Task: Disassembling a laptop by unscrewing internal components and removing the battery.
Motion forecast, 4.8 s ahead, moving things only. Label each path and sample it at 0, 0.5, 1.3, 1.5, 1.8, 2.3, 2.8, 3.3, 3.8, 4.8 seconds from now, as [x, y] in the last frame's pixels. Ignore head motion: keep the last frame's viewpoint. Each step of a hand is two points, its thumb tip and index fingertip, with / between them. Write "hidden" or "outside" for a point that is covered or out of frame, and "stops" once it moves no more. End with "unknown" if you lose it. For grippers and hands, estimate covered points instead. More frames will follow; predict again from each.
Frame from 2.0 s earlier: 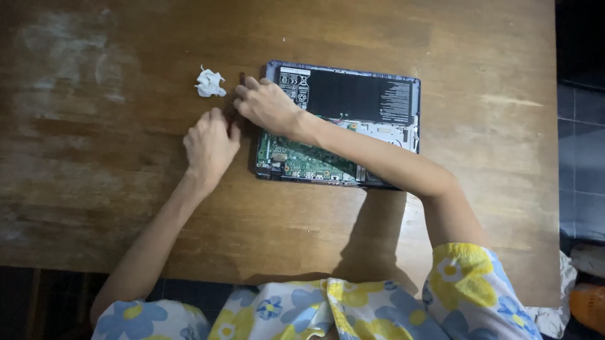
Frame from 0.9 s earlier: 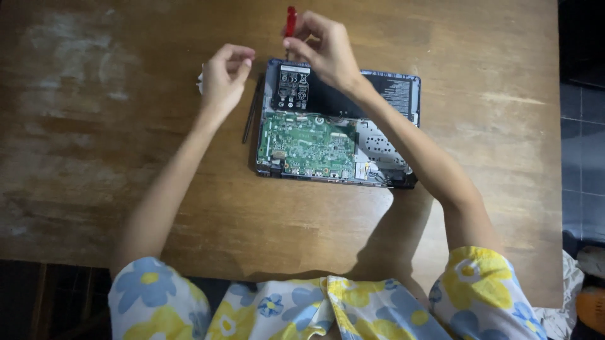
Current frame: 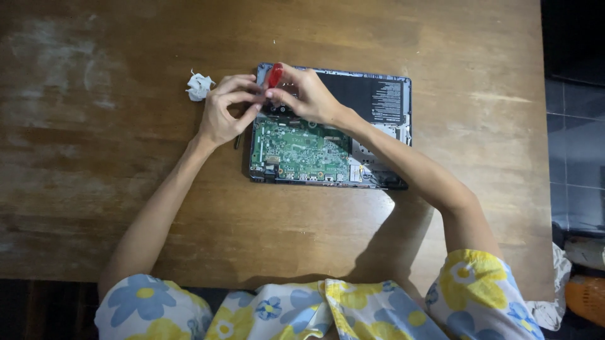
left hand: [262, 103]/[264, 100] [263, 108]/[263, 107] [263, 105]/[264, 103] [267, 108]/[262, 91] [270, 98]/[265, 102] [267, 90]/[272, 83] [276, 85]/[271, 83] [272, 87]/[268, 89] [269, 90]/[282, 99] [269, 90]/[273, 91]
right hand: [265, 94]/[264, 84] [262, 94]/[264, 90] [260, 100]/[259, 94] [258, 100]/[260, 94] [264, 98]/[263, 93] [267, 73]/[263, 78] [270, 76]/[271, 83] [261, 82]/[262, 78] [270, 81]/[256, 79] [265, 81]/[259, 78]

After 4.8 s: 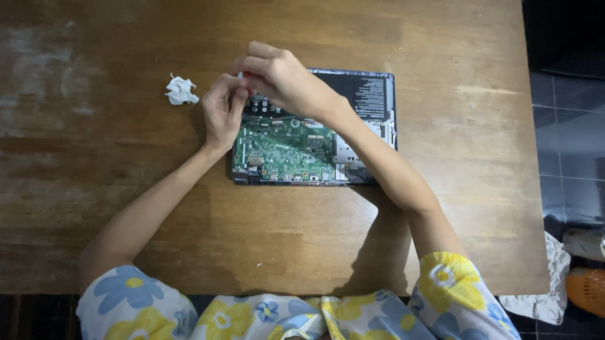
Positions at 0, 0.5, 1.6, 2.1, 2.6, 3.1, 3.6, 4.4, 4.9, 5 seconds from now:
left hand: [246, 88]/[251, 89] [244, 89]/[247, 91] [258, 89]/[252, 91] [259, 94]/[251, 84] [254, 92]/[245, 83] [247, 92]/[248, 89] [250, 91]/[236, 93] [252, 92]/[244, 86] [253, 90]/[238, 91] [251, 87]/[240, 90]
right hand: [239, 78]/[233, 75] [238, 80]/[244, 76] [248, 83]/[256, 82] [237, 82]/[241, 80] [238, 82]/[245, 82] [245, 78]/[255, 85] [243, 87]/[242, 89] [234, 78]/[248, 76] [252, 81]/[252, 84] [248, 86]/[242, 91]

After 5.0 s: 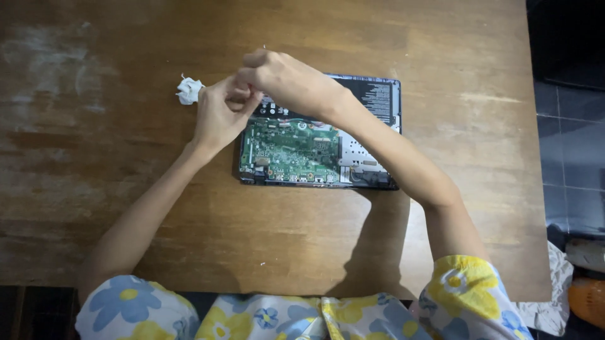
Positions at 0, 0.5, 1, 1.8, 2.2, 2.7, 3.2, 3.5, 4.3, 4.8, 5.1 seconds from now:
left hand: [261, 91]/[250, 94] [259, 94]/[254, 83] [264, 97]/[249, 95] [260, 98]/[258, 90] [257, 98]/[256, 84] [264, 98]/[248, 92] [261, 97]/[252, 95] [257, 93]/[256, 92] [267, 91]/[253, 91] [267, 89]/[257, 87] [269, 90]/[255, 83]
right hand: [258, 90]/[252, 94] [262, 82]/[257, 86] [259, 84]/[258, 87] [265, 84]/[263, 91] [266, 83]/[251, 87] [253, 82]/[260, 79] [256, 89]/[248, 85] [258, 80]/[256, 87] [254, 88]/[262, 80] [276, 81]/[260, 84] [255, 82]/[261, 79]

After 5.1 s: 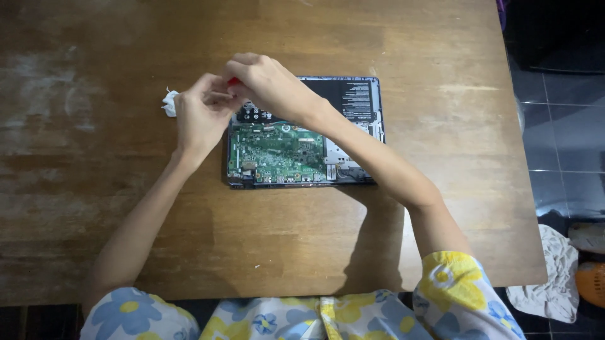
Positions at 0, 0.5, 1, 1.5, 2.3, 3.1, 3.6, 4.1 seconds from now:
right hand: [233, 88]/[238, 84] [243, 86]/[226, 92] [231, 88]/[238, 85] [241, 88]/[233, 95] [226, 92]/[236, 84] [238, 94]/[233, 94] [226, 98]/[225, 85] [231, 84]/[228, 93]

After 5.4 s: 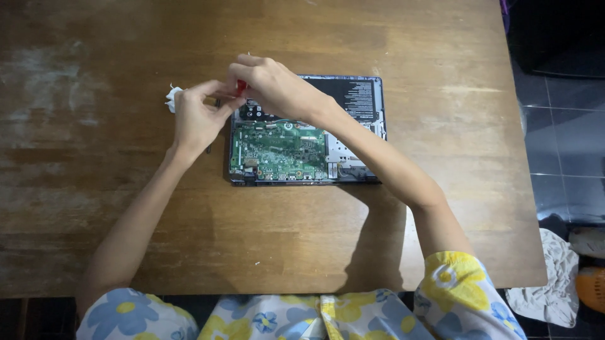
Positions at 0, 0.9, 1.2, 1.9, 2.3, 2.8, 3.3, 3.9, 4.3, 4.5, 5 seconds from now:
red-handled screwdriver: [241, 90] [241, 93] [240, 94] [267, 72] [303, 75] [316, 80] [321, 75] [373, 95] [391, 99] stops
left hand: [245, 98]/[238, 95] [246, 103]/[241, 98] [251, 104]/[237, 101] [253, 105]/[246, 87] [270, 87]/[262, 66] [311, 89]/[306, 64] [298, 89]/[298, 69] [313, 129]/[310, 127] [342, 126]/[357, 112] [362, 118]/[366, 112] [392, 111]/[399, 108]
right hand: [251, 91]/[240, 90] [253, 91]/[239, 97] [241, 98]/[241, 93] [271, 62]/[274, 59] [309, 65]/[313, 63] [320, 69]/[329, 69] [325, 61]/[331, 59] [367, 84]/[383, 83] [385, 87]/[401, 90] [388, 86]/[405, 90] [393, 85]/[409, 89]

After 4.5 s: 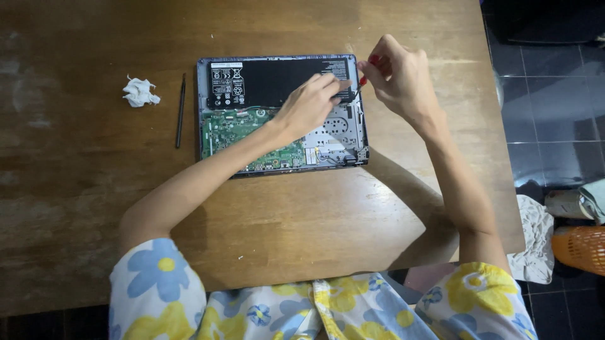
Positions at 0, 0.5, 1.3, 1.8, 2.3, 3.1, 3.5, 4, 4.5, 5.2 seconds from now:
left hand: [337, 99]/[340, 93] [366, 90]/[373, 86] [366, 91]/[373, 82] [364, 94]/[370, 83] [368, 85]/[379, 84] [370, 75]/[378, 71] [371, 82]/[374, 73] [370, 81]/[372, 77] [371, 83]/[374, 80] [371, 83]/[377, 76]
right hand: [359, 63]/[377, 67] [365, 62]/[382, 65] [363, 59]/[381, 64] [365, 67]/[365, 64] [372, 74]/[364, 71] [377, 68]/[374, 73] [373, 67]/[376, 65] [371, 74]/[369, 72] [370, 81]/[370, 73] [377, 76]/[375, 80]

